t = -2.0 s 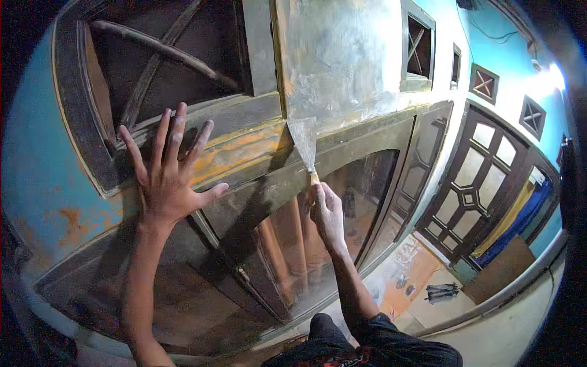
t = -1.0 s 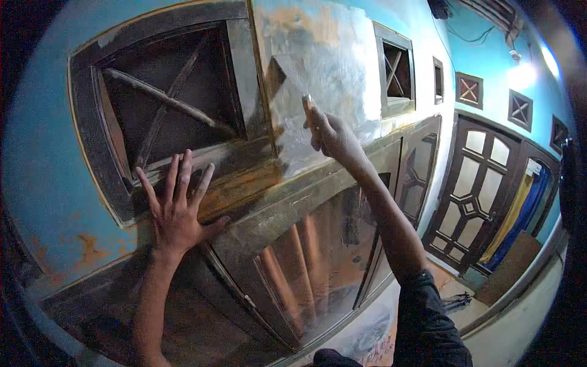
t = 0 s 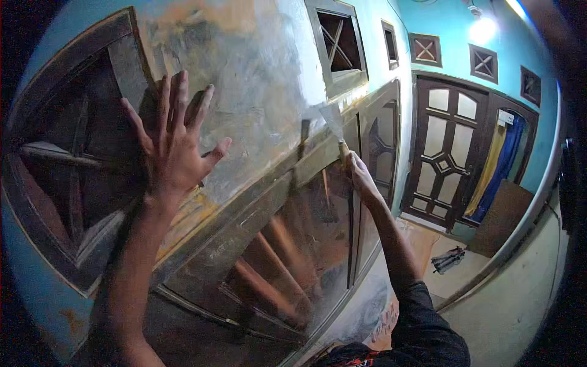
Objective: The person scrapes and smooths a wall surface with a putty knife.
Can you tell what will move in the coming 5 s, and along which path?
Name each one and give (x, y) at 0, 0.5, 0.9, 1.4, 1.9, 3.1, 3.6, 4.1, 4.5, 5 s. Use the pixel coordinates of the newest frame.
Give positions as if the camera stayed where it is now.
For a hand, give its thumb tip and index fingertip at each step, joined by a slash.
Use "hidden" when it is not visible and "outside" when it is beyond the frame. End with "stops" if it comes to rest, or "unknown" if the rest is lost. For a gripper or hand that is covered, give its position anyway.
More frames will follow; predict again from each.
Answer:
putty knife with yellow handle: (339, 136) (329, 117) (328, 88) (322, 46) (313, 18) (335, 93) (320, 34) (324, 63) (328, 107) (325, 104)
left hand: (224, 140)/(212, 87) (213, 140)/(199, 84) (218, 141)/(202, 83) (226, 142)/(207, 85) unknown
right hand: (349, 152)/(339, 159) (341, 129)/(331, 131) (341, 100)/(331, 109) (336, 56)/(327, 69) (326, 27)/(316, 43) (348, 100)/(340, 111) (334, 41)/(326, 56) (337, 73)/(329, 88) (340, 116)/(329, 120) (338, 111)/(328, 123)

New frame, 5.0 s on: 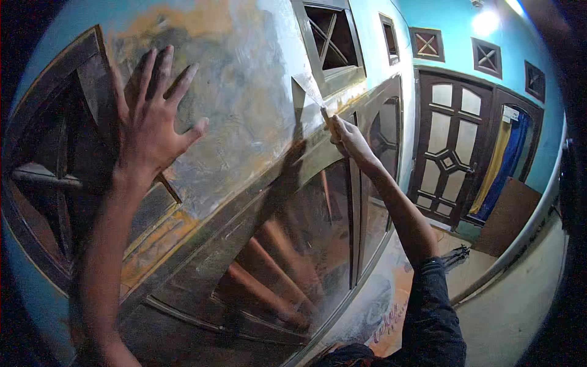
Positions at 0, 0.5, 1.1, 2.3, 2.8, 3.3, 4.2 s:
putty knife with yellow handle: (320, 105) (320, 107) (315, 102) (307, 75) (304, 59) (302, 33) (299, 20)
left hand: (199, 121)/(195, 66) (201, 114)/(194, 64) (202, 116)/(196, 65) (210, 117)/(199, 66) (207, 117)/(199, 67) (211, 117)/(199, 67) (218, 120)/(199, 70)
right hand: (334, 113)/(325, 125) (329, 118)/(318, 129) (330, 111)/(322, 125) (326, 85)/(321, 102) (321, 72)/(313, 91) (315, 42)/(307, 63) (312, 28)/(306, 50)

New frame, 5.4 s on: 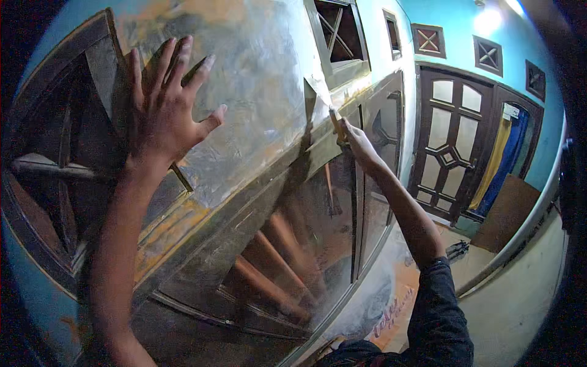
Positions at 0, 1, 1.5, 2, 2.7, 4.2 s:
putty knife with yellow handle: (329, 106) (338, 112) (337, 119) (335, 108) (326, 81) (331, 82)
right hand: (344, 119)/(333, 130) (350, 125)/(342, 140) (345, 128)/(335, 139) (351, 117)/(343, 133) (337, 96)/(332, 117) (344, 91)/(339, 111)

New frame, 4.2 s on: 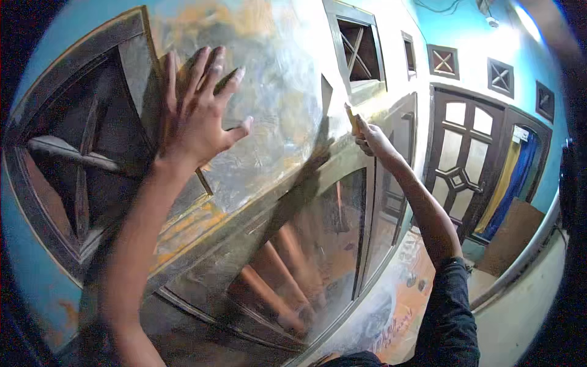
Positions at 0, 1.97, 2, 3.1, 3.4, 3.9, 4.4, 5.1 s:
putty knife with yellow handle: (345, 102) (299, 215) (294, 215) (274, 210) (266, 199) (272, 212) (269, 223) (265, 212)
left hand: (247, 115)/(240, 67) (211, 200)/(203, 157) (206, 200)/(199, 156) (205, 197)/(190, 147) stops
right hand: (357, 111)/(351, 130) (314, 238)/(307, 245) (310, 239)/(302, 246) (281, 240)/(281, 232) (279, 226)/(274, 232) (283, 236)/(279, 239) (278, 246)/(274, 245) (274, 236)/(272, 241)

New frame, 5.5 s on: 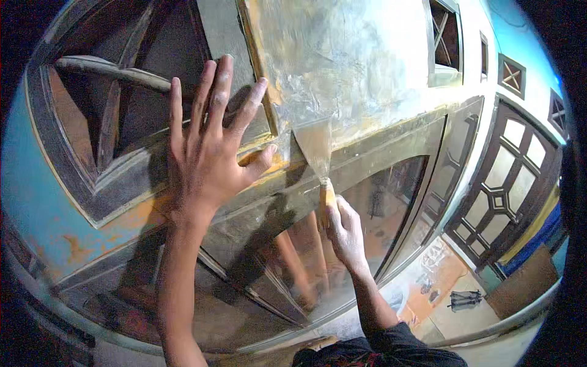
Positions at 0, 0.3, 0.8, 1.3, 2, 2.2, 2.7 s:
putty knife with yellow handle: (323, 172) (324, 150) (333, 163) (331, 173) (330, 126) (336, 141) (331, 122)
left hand: (269, 140)/(265, 79) (270, 141)/(268, 81) (267, 140)/(266, 82) (270, 141)/(269, 81) (271, 142)/(266, 83) (271, 142)/(267, 81) (271, 124)/(270, 53)
right hand: (328, 203)/(324, 203) (333, 191)/(328, 191) (338, 194)/(334, 192) (338, 201)/(331, 199) (340, 163)/(334, 164) (344, 172)/(337, 174) (341, 160)/(335, 164)

